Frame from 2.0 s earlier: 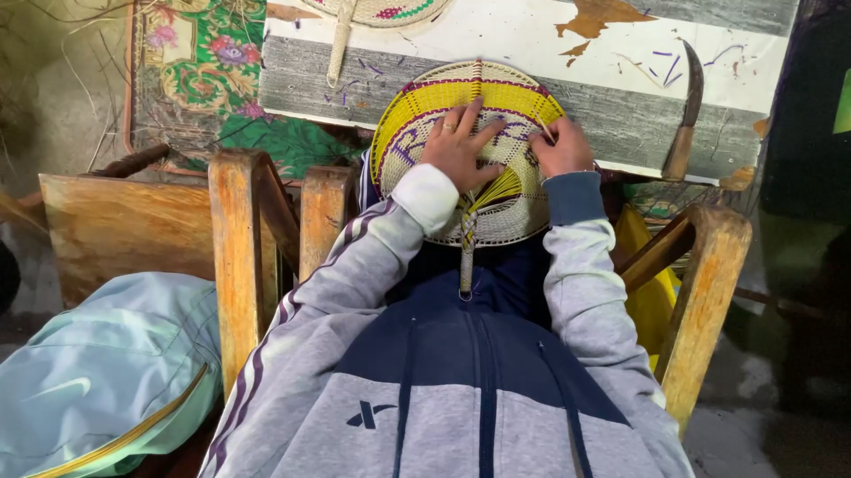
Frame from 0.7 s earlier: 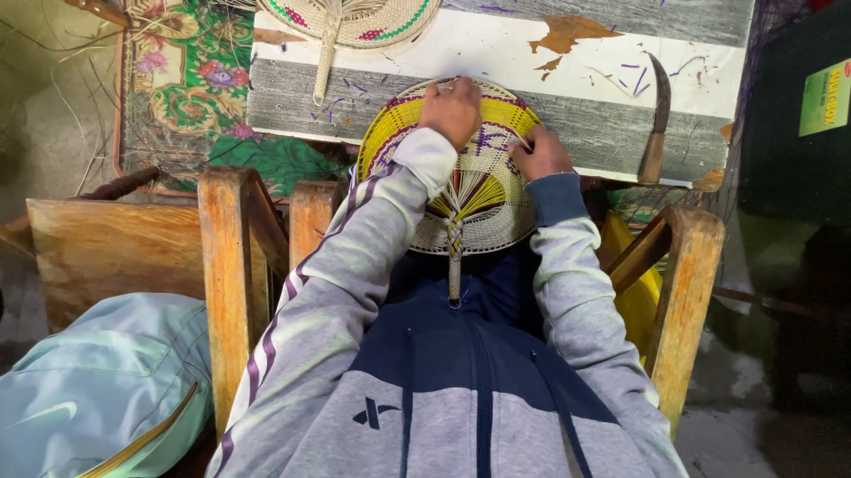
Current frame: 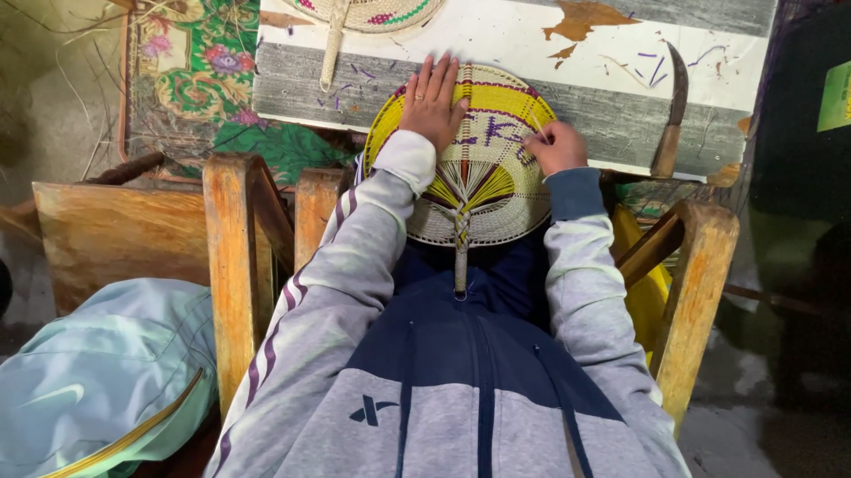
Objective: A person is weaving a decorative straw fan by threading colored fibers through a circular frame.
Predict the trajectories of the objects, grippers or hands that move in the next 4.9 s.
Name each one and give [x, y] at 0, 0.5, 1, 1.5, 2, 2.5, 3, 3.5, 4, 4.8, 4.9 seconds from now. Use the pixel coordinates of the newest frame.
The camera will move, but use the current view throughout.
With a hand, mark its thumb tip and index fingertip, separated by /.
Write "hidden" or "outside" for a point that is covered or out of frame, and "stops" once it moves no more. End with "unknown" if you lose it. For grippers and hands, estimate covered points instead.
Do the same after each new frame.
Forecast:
thin wooden needle: [539, 130] [538, 130] [537, 130] [537, 129] [536, 128] [536, 131] [538, 129] [535, 127] [503, 141] [505, 169] [514, 173]
left hand: [467, 99]/[455, 58] [467, 99]/[457, 58] [467, 100]/[456, 60] [467, 99]/[457, 59] [454, 56]/[453, 61] [489, 114]/[490, 47] [500, 137]/[496, 64] stops
right hand: [524, 137]/[537, 145] [524, 137]/[539, 149] [523, 139]/[537, 152] [524, 140]/[532, 149] [524, 137]/[535, 146] [521, 137]/[540, 149] [523, 136]/[540, 146] [524, 134]/[529, 140] [508, 152]/[518, 156] [504, 170]/[508, 174] [508, 171]/[515, 171]

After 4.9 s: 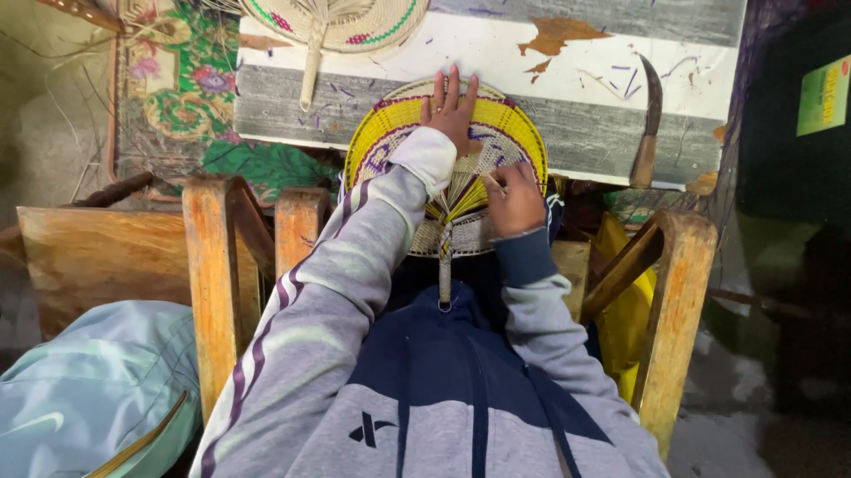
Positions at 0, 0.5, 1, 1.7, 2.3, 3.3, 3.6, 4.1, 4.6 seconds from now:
thin wooden needle: [493, 181] [512, 174] [496, 176] [491, 181] [482, 180] [477, 195] [491, 187] [480, 193] [472, 210]
purple fiber strand: [504, 159] [510, 164] [489, 172] [440, 142] [451, 165] [466, 196] [459, 184] [463, 194] [468, 209]
left hand: [480, 147]/[475, 76] [506, 169]/[500, 163] [481, 167]/[471, 176] [365, 116]/[366, 92] [425, 153]/[416, 154] [466, 202]/[458, 194] [432, 184]/[422, 180] [445, 202]/[441, 198] [458, 209]/[453, 202]
right hand: [487, 179]/[494, 179] [505, 172]/[503, 174] [494, 176]/[495, 176] [497, 180]/[498, 183] [496, 184]/[496, 182] [475, 195]/[474, 192] [497, 191]/[499, 186] [491, 193]/[491, 191] [486, 203]/[484, 203]

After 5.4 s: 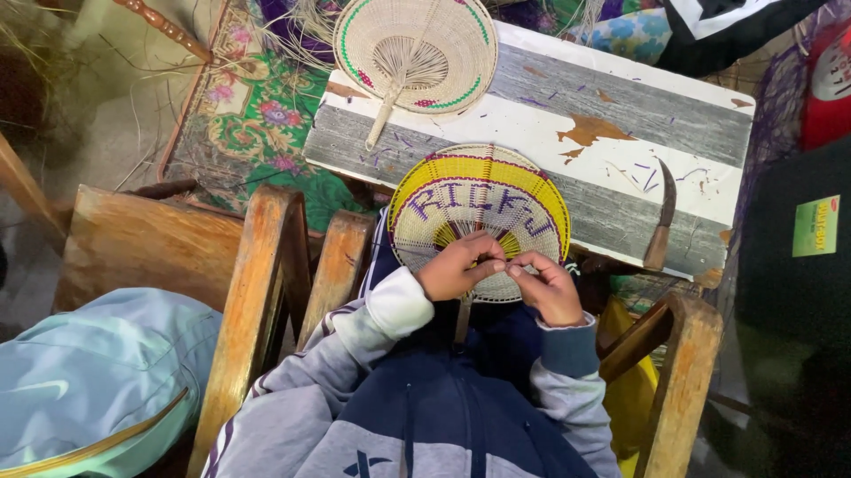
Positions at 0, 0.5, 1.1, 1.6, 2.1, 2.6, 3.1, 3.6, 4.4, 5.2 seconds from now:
thin wooden needle: [509, 266] [505, 273] [508, 261] [542, 213] [535, 209] [541, 193] [617, 229] stops
purple fiber strand: [505, 264] [503, 271] [504, 261] [485, 192] [488, 188] [490, 193] [491, 193] [490, 194] [503, 194] [506, 195]
left hand: [506, 261]/[500, 259] [502, 275]/[502, 274] [504, 256]/[500, 258] [482, 193]/[478, 189] [488, 191]/[484, 191] [490, 194]/[484, 193] [490, 195]/[484, 194] [491, 196]/[484, 195] [504, 199]/[499, 196] [505, 197]/[493, 201]
right hand: [511, 269]/[508, 263] [513, 274]/[506, 271] [511, 265]/[507, 261] [546, 220]/[550, 221] [538, 217]/[526, 207] [536, 215]/[525, 215] [539, 208]/[531, 212] [536, 209]/[536, 218] [536, 214]/[519, 204] [531, 212]/[517, 205]

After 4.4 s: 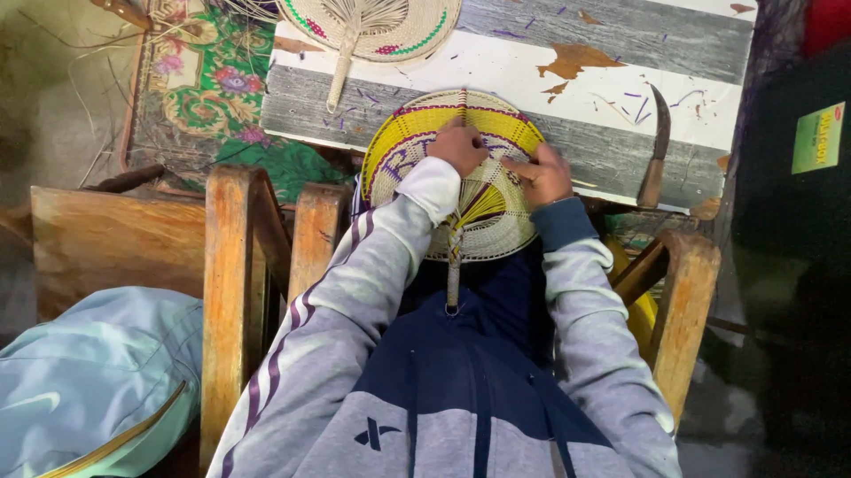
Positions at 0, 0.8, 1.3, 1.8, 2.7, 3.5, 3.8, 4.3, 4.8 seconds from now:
purple fiber strand: [485, 146] [488, 147] [490, 147] [494, 146] [491, 150] [495, 152] [509, 146] [522, 143] [517, 153]
left hand: [487, 152]/[481, 149] [487, 150]/[474, 156] [488, 152]/[479, 155] [492, 149]/[480, 149] [490, 157]/[478, 144] [487, 138]/[481, 137] [497, 143]/[502, 145] [505, 140]/[496, 145] [503, 138]/[492, 146]
right hand: [521, 165]/[503, 156] [517, 162]/[501, 157] [529, 162]/[510, 161] [533, 160]/[514, 156] [534, 159]/[518, 155] [499, 156]/[506, 154] [516, 158]/[525, 157] [544, 138]/[549, 139] [522, 158]/[529, 160]

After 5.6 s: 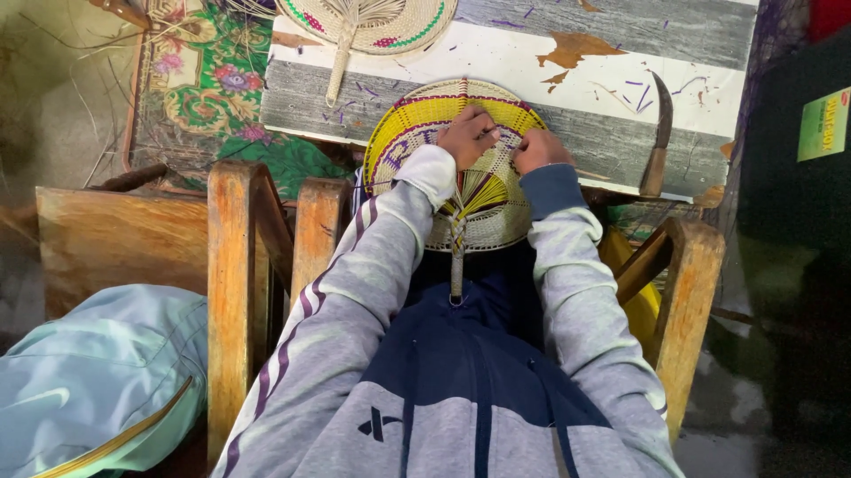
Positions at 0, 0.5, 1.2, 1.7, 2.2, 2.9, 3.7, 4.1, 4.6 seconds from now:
purple fiber strand: [512, 145] [508, 147] [509, 149] [510, 149] [517, 139] [512, 142] [534, 159] [510, 147] [521, 156]
left hand: [501, 131]/[491, 138] [497, 143]/[486, 142] [496, 147]/[486, 144] [495, 147]/[485, 145] [499, 140]/[489, 134] [491, 133]/[491, 133] [500, 163]/[490, 130] stops
right hand: [515, 147]/[523, 152] [509, 151]/[518, 148] [513, 153]/[523, 150] [515, 153]/[525, 151] [530, 147]/[538, 144] [519, 151]/[527, 154] [561, 160]/[572, 166] [506, 153]/[519, 153] [541, 164]/[550, 167]

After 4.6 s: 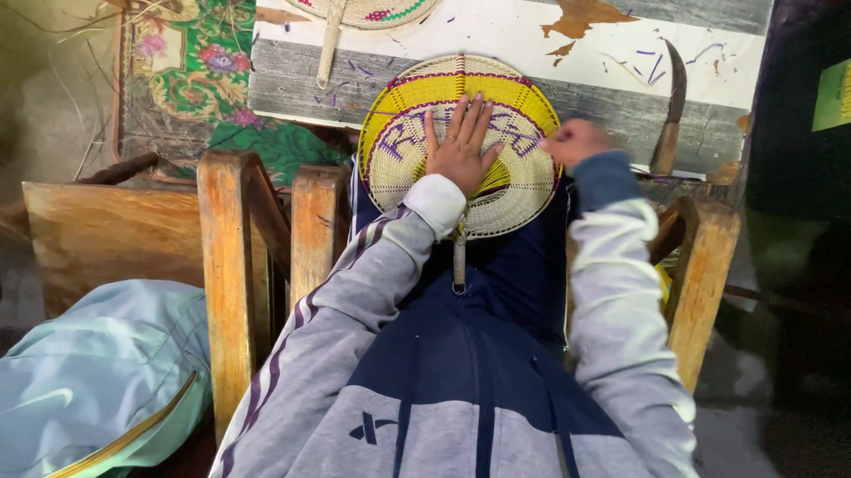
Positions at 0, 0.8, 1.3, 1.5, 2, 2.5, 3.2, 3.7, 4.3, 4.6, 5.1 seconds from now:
purple fiber strand: [524, 135] [511, 130] [503, 130] [536, 141] [527, 139] [512, 140] stops
left hand: [502, 146]/[490, 105] [500, 144]/[487, 104] [499, 144]/[487, 103] [499, 145]/[486, 104] [499, 143]/[487, 102] [485, 151]/[477, 84] [483, 151]/[477, 84] [485, 150]/[478, 85] [485, 151]/[478, 84] [486, 150]/[478, 85] [487, 132]/[478, 76]
right hand: [545, 144]/[554, 146] [509, 133]/[517, 130] [504, 127]/[508, 129] [546, 138]/[555, 140] [530, 135]/[539, 135] [519, 134]/[538, 142] [515, 135]/[538, 138] [508, 132]/[533, 143] stops

